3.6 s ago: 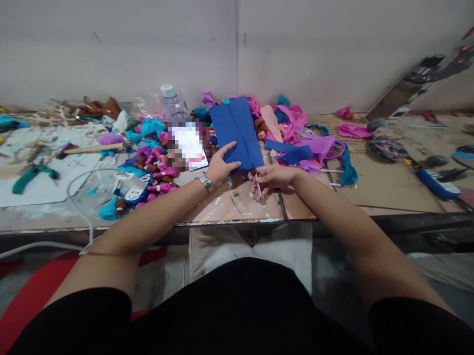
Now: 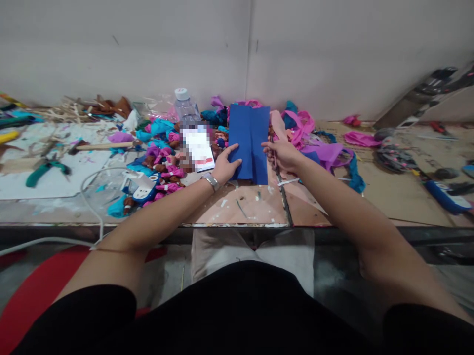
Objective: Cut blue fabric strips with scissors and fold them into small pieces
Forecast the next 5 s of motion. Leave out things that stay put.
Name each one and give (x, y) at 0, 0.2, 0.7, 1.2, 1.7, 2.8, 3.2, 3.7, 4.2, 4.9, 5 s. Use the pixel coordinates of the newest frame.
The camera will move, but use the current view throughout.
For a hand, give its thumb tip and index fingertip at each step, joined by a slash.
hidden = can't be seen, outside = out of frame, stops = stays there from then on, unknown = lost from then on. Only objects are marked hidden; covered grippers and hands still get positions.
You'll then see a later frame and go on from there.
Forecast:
pink-handled scissors: (273, 154) (272, 166) (269, 179) (260, 196) (254, 193) (257, 194) (257, 188) (260, 182) stops
left hand: (241, 161)/(239, 145) (243, 163)/(240, 146) (244, 164)/(242, 148) (244, 162)/(244, 148) (247, 166)/(244, 147) (249, 165)/(247, 152) (250, 167)/(248, 154) (249, 167)/(247, 154) (249, 167)/(248, 154) (249, 167)/(247, 150) (249, 167)/(247, 149)
right hand: (263, 142)/(263, 145) (261, 154)/(257, 162) (263, 174)/(252, 178) (264, 203)/(247, 199) (253, 195)/(253, 199) (252, 191)/(250, 195) (253, 182)/(252, 186) (257, 175)/(255, 181) stops

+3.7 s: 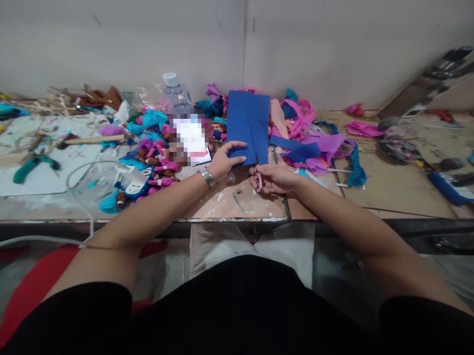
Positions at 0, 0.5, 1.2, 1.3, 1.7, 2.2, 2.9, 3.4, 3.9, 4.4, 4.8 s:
left hand: (246, 160)/(244, 146) (246, 160)/(245, 146) (246, 160)/(244, 141) (246, 160)/(244, 141) stops

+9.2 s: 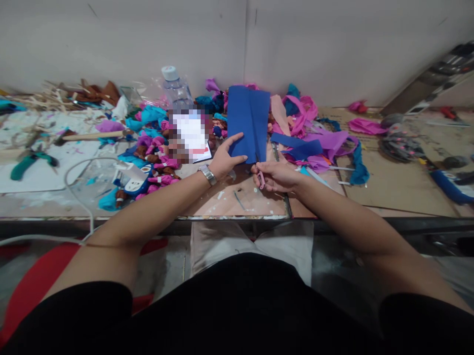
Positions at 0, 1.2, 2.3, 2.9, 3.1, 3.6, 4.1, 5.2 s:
blue fabric sheet: (247, 124) (248, 125) (249, 126) (250, 128) (250, 128) (251, 128) (251, 130) (253, 133)

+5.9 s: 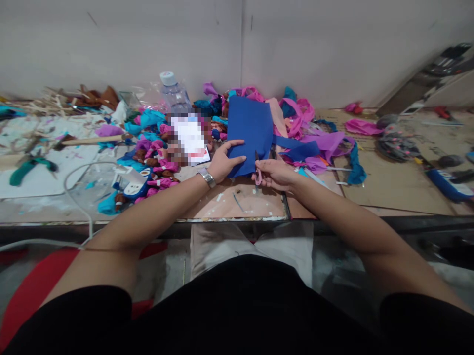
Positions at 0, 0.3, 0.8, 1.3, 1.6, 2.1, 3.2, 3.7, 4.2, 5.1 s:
blue fabric sheet: (250, 135) (250, 135) (251, 138) (252, 140) (252, 140) (251, 140) (248, 144) (248, 146) (246, 147) (245, 150)

